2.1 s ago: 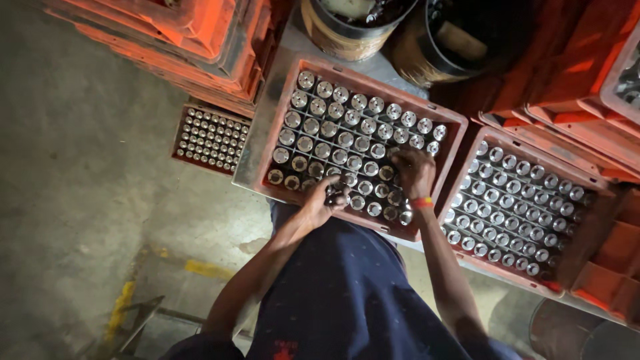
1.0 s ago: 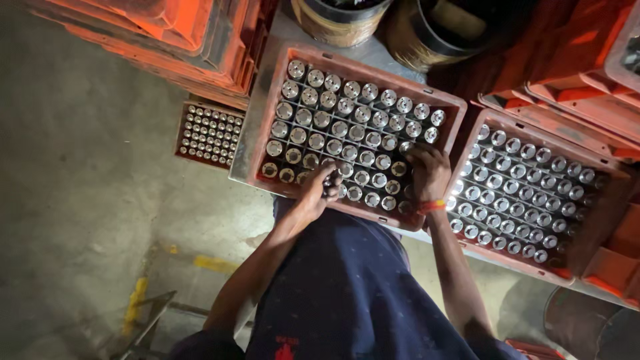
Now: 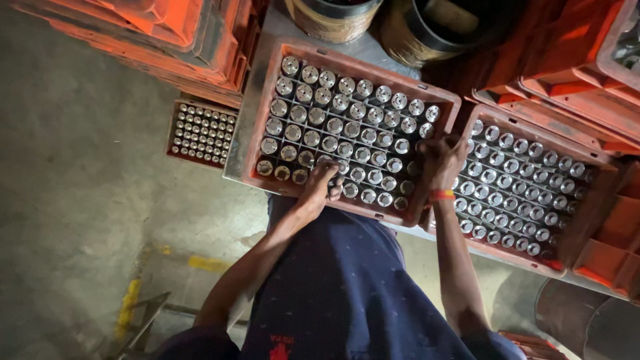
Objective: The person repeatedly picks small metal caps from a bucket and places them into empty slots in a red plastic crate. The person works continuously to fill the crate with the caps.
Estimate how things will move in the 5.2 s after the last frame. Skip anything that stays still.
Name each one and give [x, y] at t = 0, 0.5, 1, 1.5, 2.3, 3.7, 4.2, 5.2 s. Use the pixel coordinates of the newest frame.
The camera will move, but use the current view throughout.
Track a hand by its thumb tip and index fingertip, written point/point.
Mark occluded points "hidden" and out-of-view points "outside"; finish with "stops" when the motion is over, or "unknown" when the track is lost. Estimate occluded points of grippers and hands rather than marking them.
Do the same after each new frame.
handful of small metal caps: [335, 180] [343, 183] [294, 165] [300, 153] [298, 154] [319, 165] [328, 176] hidden
left hand: [334, 167]/[339, 170] [341, 170]/[346, 166] [284, 149]/[296, 150] [301, 144]/[305, 137] [299, 144]/[305, 137] [312, 156]/[319, 151] [328, 162]/[337, 147] [305, 144]/[349, 138]
right hand: [424, 146]/[430, 143] [354, 183]/[352, 166] [319, 98]/[320, 93] [323, 113]/[316, 121] [331, 100]/[332, 98] [362, 105]/[363, 100] [341, 165]/[336, 159] [336, 176]/[335, 162]

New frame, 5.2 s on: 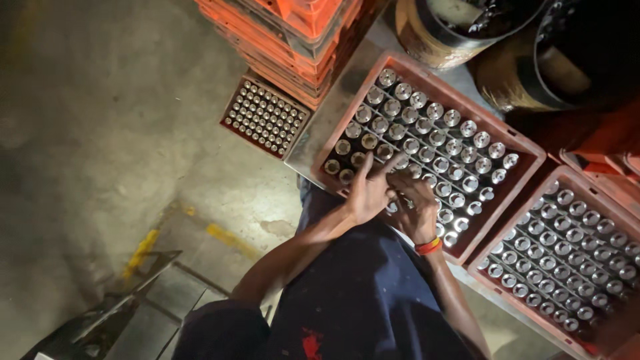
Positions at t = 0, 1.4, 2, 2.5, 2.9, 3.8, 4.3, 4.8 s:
handful of small metal caps: hidden outside outside [487, 44] [387, 202] [368, 188] [400, 206] [378, 194]
left hand: [365, 155]/[409, 160] [314, 145]/[354, 135] [318, 130]/[362, 124] [343, 147]/[361, 142] [385, 185]/[402, 189] [368, 171]/[375, 178] [406, 194]/[415, 183] [384, 178]/[392, 184]
right hand: [389, 194]/[392, 180] [420, 6]/outside outside [509, 19]/[494, 36] [385, 191]/[390, 187] [462, 150]/[467, 146] [413, 202]/[409, 190] [475, 160]/[478, 157]

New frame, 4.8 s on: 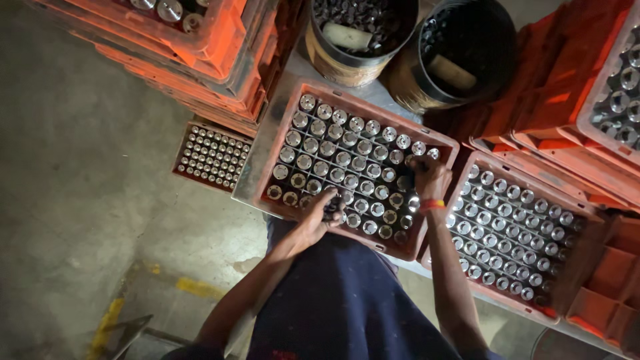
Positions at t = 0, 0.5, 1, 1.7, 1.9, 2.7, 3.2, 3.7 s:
handful of small metal caps: [333, 209] [345, 215] [327, 220] [338, 209] [313, 200] [315, 195] [301, 194] [297, 195]
left hand: [334, 193]/[343, 196] [350, 204]/[357, 197] [333, 201]/[336, 206] [337, 191]/[328, 176] [305, 181]/[315, 185] [311, 179]/[316, 163] [291, 175]/[301, 180] [289, 174]/[297, 180]
right hand: [414, 160]/[416, 157] [394, 187]/[396, 178] [426, 179]/[432, 177] [341, 202]/[337, 193] [343, 152]/[347, 141] [322, 186]/[314, 176] [364, 109]/[365, 117] [341, 104]/[341, 101]

